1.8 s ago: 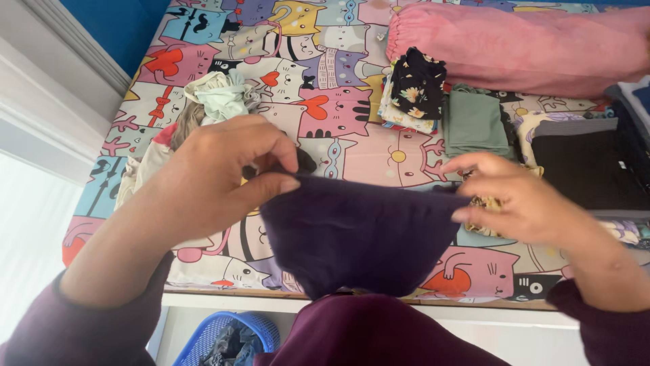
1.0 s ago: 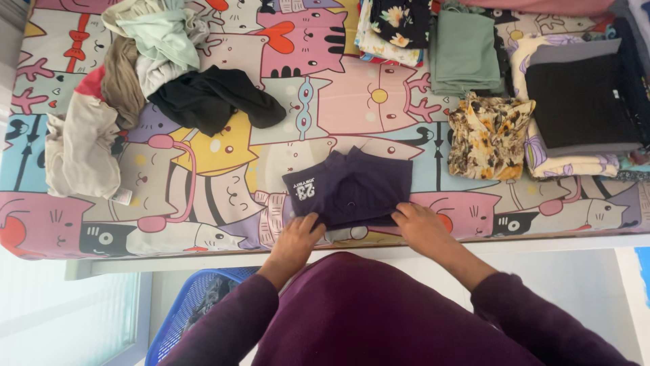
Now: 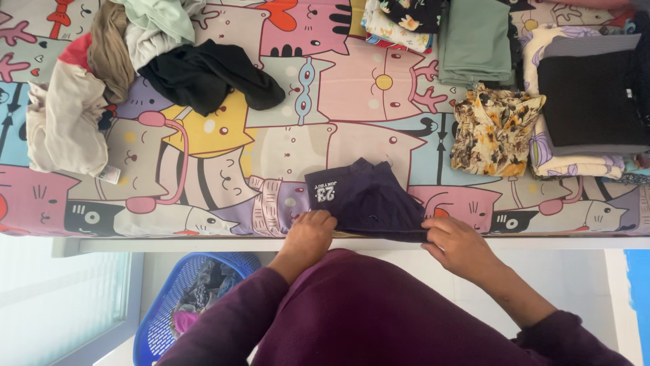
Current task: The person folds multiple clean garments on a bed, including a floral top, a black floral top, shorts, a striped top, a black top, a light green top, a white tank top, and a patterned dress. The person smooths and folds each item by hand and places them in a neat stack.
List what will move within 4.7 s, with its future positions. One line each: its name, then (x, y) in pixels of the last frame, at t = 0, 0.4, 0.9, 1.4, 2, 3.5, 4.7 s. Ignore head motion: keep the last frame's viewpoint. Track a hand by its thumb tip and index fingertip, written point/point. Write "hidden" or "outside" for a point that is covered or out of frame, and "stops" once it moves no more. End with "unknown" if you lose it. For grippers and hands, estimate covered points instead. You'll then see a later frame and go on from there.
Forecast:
navy printed shorts: (366, 200) (359, 185) (176, 186) (134, 168) stops
tan shorts: (111, 49) (111, 49) (111, 49) (103, 23) (246, 78) (376, 229) (429, 218)
left hand: (329, 232)/(334, 225) (356, 200)/(335, 180) (136, 164)/(114, 152) (134, 43)/(106, 33) (226, 43)/(238, 41) (327, 180)/(345, 181) (396, 209)/(419, 193)
right hand: (424, 247)/(436, 243) (380, 190)/(371, 187) (246, 169)/(245, 152) (213, 140)/(212, 127) (273, 69)/(266, 34) (520, 246)/(490, 221) (474, 193)/(473, 173)

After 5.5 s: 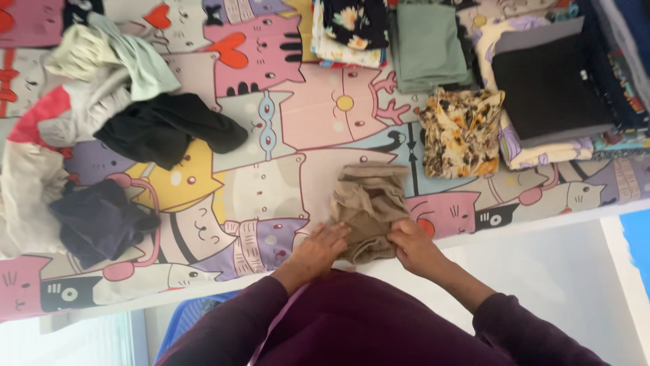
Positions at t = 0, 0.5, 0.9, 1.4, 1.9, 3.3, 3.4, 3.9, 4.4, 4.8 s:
tan shorts: (370, 211) (366, 186) (381, 121) (389, 106) stops
white striped top: (96, 104) (96, 104) (96, 104) (111, 101) (181, 119) (336, 230) (346, 245) (341, 243) (303, 202) (278, 156)
left hand: (333, 250)/(343, 240) (329, 192)/(325, 187) (119, 130)/(116, 129) (107, 108)/(82, 98) (122, 88)/(137, 89) (330, 229)/(322, 207) (329, 234)/(327, 208) (287, 211)/(287, 203) (327, 138)/(326, 127) (318, 117)/(314, 104)
right hand: (397, 243)/(387, 234) (350, 222)/(341, 203) (370, 144)/(360, 129) (330, 135)/(328, 117) (325, 184)/(329, 144) (342, 222)/(345, 207) (351, 217)/(352, 202) (345, 216)/(339, 209) (327, 306)/(314, 302) (336, 298)/(317, 271)

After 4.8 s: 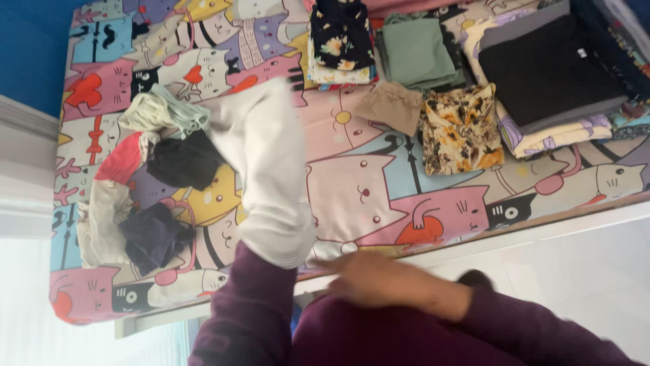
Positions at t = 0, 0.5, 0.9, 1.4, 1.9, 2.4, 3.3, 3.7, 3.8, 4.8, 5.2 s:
white striped top: (269, 168) (294, 197) (328, 273) (324, 179) (313, 173) (255, 36) (261, 141) (315, 172) (315, 172) (310, 166) (311, 175)
left hand: (301, 129)/(297, 118) (306, 173)/(300, 157) (323, 264)/(337, 263) (289, 198)/(287, 186) (256, 186)/(251, 183) (64, 82)/(55, 76) (129, 251)/(113, 228) (311, 245)/(311, 242) (276, 224)/(276, 225) (276, 219)/(273, 211) (293, 237)/(292, 230)
right hand: (328, 294)/(311, 270) (342, 172)/(351, 146) (347, 236)/(335, 231) (381, 174)/(380, 162) (376, 157)/(375, 145) (402, 11)/outside (378, 49)/(362, 46) (396, 168)/(392, 158) (389, 206)/(387, 200) (391, 216)/(394, 205) (384, 222)/(382, 214)

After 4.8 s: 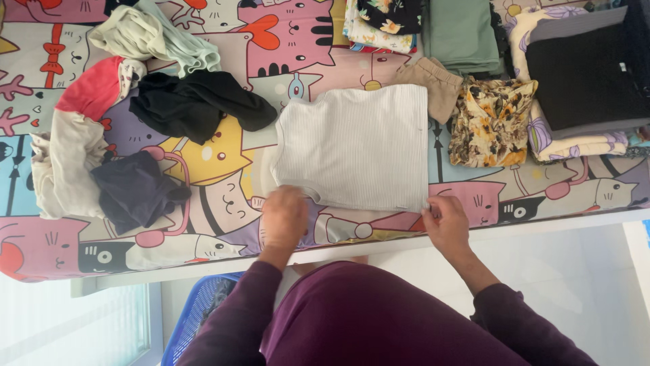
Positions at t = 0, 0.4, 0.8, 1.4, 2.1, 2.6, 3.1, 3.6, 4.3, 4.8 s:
tan shorts: (433, 83) (433, 83) (433, 83) (433, 83) (433, 83) (433, 83) (433, 83) (433, 83) (418, 77) (393, 153)
white striped top: (353, 148) (351, 159) (354, 161) (398, 92) (348, 165) (347, 169) (349, 166) (358, 183) (348, 191) (354, 185)
left hand: (304, 200)/(302, 192) (319, 222)/(319, 215) (281, 212)/(281, 207) (229, 105)/(222, 93) (278, 208)/(274, 203) (267, 219)/(261, 211) (273, 134)/(280, 146) (312, 166)/(301, 147) (324, 189)/(305, 166) (369, 185)/(367, 173)
right hand: (424, 213)/(429, 202) (415, 218)/(415, 210) (437, 218)/(435, 208) (553, 87)/(549, 73) (427, 190)/(428, 179) (419, 201)/(422, 186) (407, 127)/(399, 116) (408, 183)/(411, 163) (419, 102)/(419, 82) (394, 160)/(387, 129)

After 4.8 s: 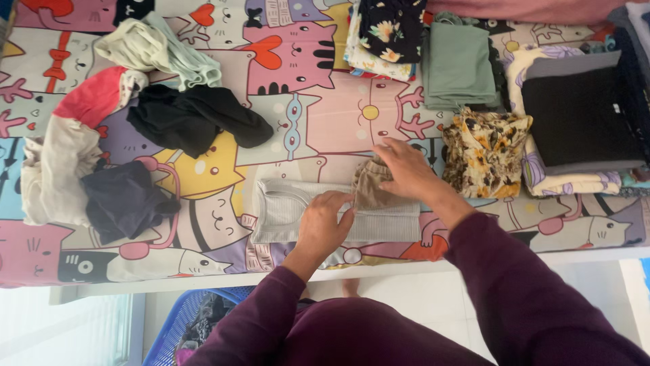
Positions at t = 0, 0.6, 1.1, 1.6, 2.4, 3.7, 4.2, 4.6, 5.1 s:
tan shorts: (376, 185) (386, 104) (366, 162) (368, 143) (288, 204) (241, 241) hidden hidden hidden
white striped top: (335, 211) (335, 211) (335, 211) (335, 211) (339, 207) (258, 219) (384, 81) outside outside
left hand: (352, 210)/(351, 198) (361, 87)/(361, 74) (342, 197)/(346, 183) (351, 146)/(328, 138) (271, 202)/(248, 191) (240, 209)/(272, 204) (379, 79)/(367, 67) outside (202, 128)/(194, 120)
right hand: (380, 183)/(375, 151) (409, 89)/(410, 51) (381, 200)/(358, 184) (381, 140)/(402, 119) (386, 186)/(410, 186) (292, 266)/(274, 242) (400, 90)/(410, 70) outside (346, 10)/outside

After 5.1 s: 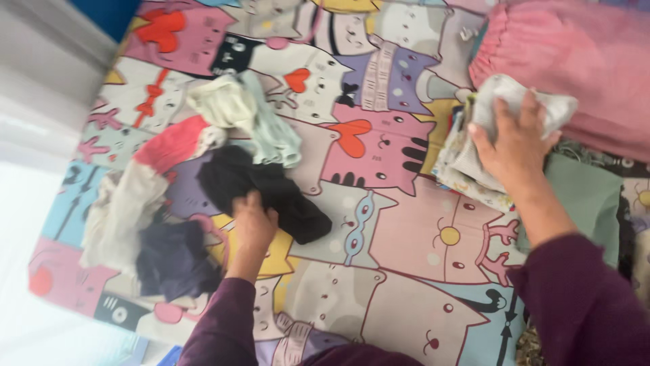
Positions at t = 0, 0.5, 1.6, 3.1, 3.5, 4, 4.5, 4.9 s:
white striped top: (513, 127) (538, 191) stops
black shorts: (262, 191) (370, 318) outside (368, 300) (360, 307) (379, 326) outside (525, 353)
left hand: (273, 208)/(269, 199) (331, 302)/(325, 281) unknown
right hand: (468, 131)/(495, 100) (375, 279)/(384, 247) unknown

